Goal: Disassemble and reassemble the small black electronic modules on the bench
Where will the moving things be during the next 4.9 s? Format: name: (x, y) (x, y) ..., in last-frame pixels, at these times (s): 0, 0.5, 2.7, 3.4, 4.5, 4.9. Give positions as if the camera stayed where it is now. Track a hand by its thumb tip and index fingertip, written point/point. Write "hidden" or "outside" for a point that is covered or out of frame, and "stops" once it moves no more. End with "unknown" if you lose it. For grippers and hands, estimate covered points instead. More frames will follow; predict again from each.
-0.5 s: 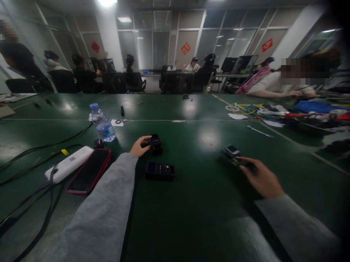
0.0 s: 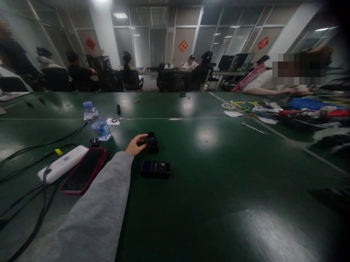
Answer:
black electronic module: (155, 168) (155, 168) (155, 168) (163, 159) (165, 154) (171, 149)
left hand: (147, 145)/(148, 135) (148, 146)/(147, 134) (149, 143)/(148, 137) (162, 172)/(159, 142) (162, 161)/(155, 138) (163, 162)/(169, 152)

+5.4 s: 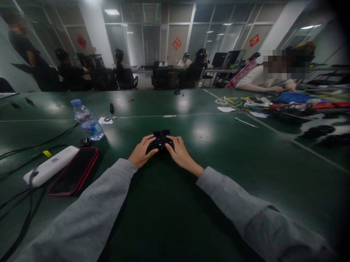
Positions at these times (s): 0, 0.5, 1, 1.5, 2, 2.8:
black electronic module: (157, 142) (157, 142) (156, 139) (152, 135) (150, 133) (153, 130)
black electronic module: (166, 138) (165, 130) (164, 129) (163, 129) (172, 126) (180, 126)
left hand: (158, 150)/(156, 137) (156, 125)/(156, 127) (157, 130)/(158, 130) (155, 130)/(153, 125) (152, 127)/(144, 120) (161, 137)/(152, 123)
right hand: (167, 144)/(167, 137) (165, 130)/(166, 125) (165, 128)/(165, 122) (161, 132)/(164, 124) (172, 130)/(175, 123) (178, 132)/(182, 122)

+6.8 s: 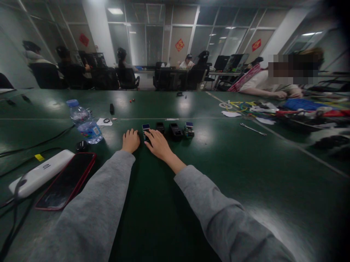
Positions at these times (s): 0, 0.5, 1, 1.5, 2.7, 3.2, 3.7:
small circuit board with screen: (189, 130) (189, 130) (189, 130) (190, 128) hidden outside hidden
right hand: (145, 143)/(144, 132) (158, 137)/(155, 129) (171, 137)/(173, 127) (190, 131)/(190, 126) unknown

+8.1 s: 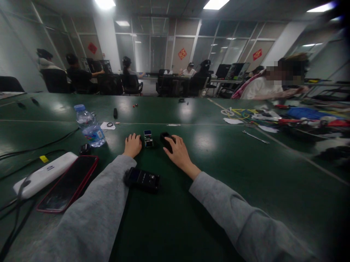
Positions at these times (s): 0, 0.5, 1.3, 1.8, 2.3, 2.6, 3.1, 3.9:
black electronic module: (167, 141) (168, 143) (195, 143) hidden hidden hidden hidden hidden
green circuit board with screen: (148, 139) (148, 139) (148, 139) (148, 139) (148, 139) (148, 138) (160, 142) (165, 141)
right hand: (166, 148)/(166, 138) (168, 145)/(169, 137) (197, 149)/(201, 139) unknown

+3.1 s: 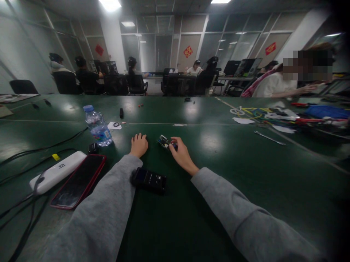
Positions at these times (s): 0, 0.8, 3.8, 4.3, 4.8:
green circuit board with screen: (166, 143) (171, 141) hidden hidden (192, 141)
right hand: (170, 145)/(170, 139) (176, 139)/(176, 138) unknown

